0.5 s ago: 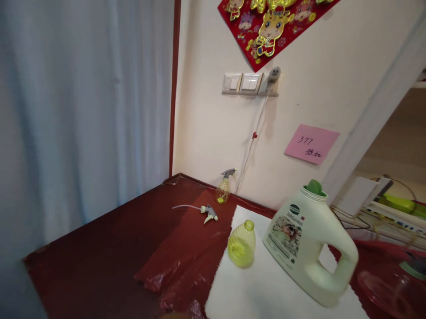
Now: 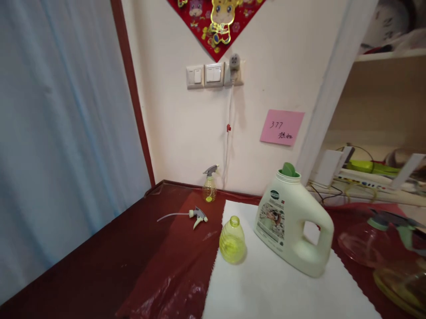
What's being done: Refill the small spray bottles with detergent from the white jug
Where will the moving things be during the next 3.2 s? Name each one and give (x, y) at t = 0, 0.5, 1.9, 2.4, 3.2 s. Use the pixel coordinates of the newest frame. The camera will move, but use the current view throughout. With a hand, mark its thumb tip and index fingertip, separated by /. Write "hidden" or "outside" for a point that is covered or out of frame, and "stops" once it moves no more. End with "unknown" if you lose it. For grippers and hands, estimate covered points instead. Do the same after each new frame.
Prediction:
grey and pale green spray head with tube: (198, 215) (198, 215) (210, 163) (228, 195) (227, 211)

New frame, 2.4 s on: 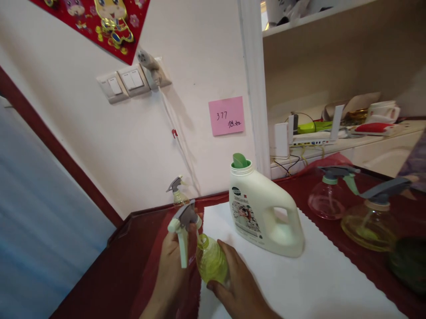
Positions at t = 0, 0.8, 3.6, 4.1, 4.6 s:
grey and pale green spray head with tube: (184, 222) (192, 237) (199, 227) (200, 225) hidden
left hand: (197, 221)/(198, 217) (206, 239)/(206, 232) (207, 241)/(203, 236) (207, 242)/(199, 232) unknown

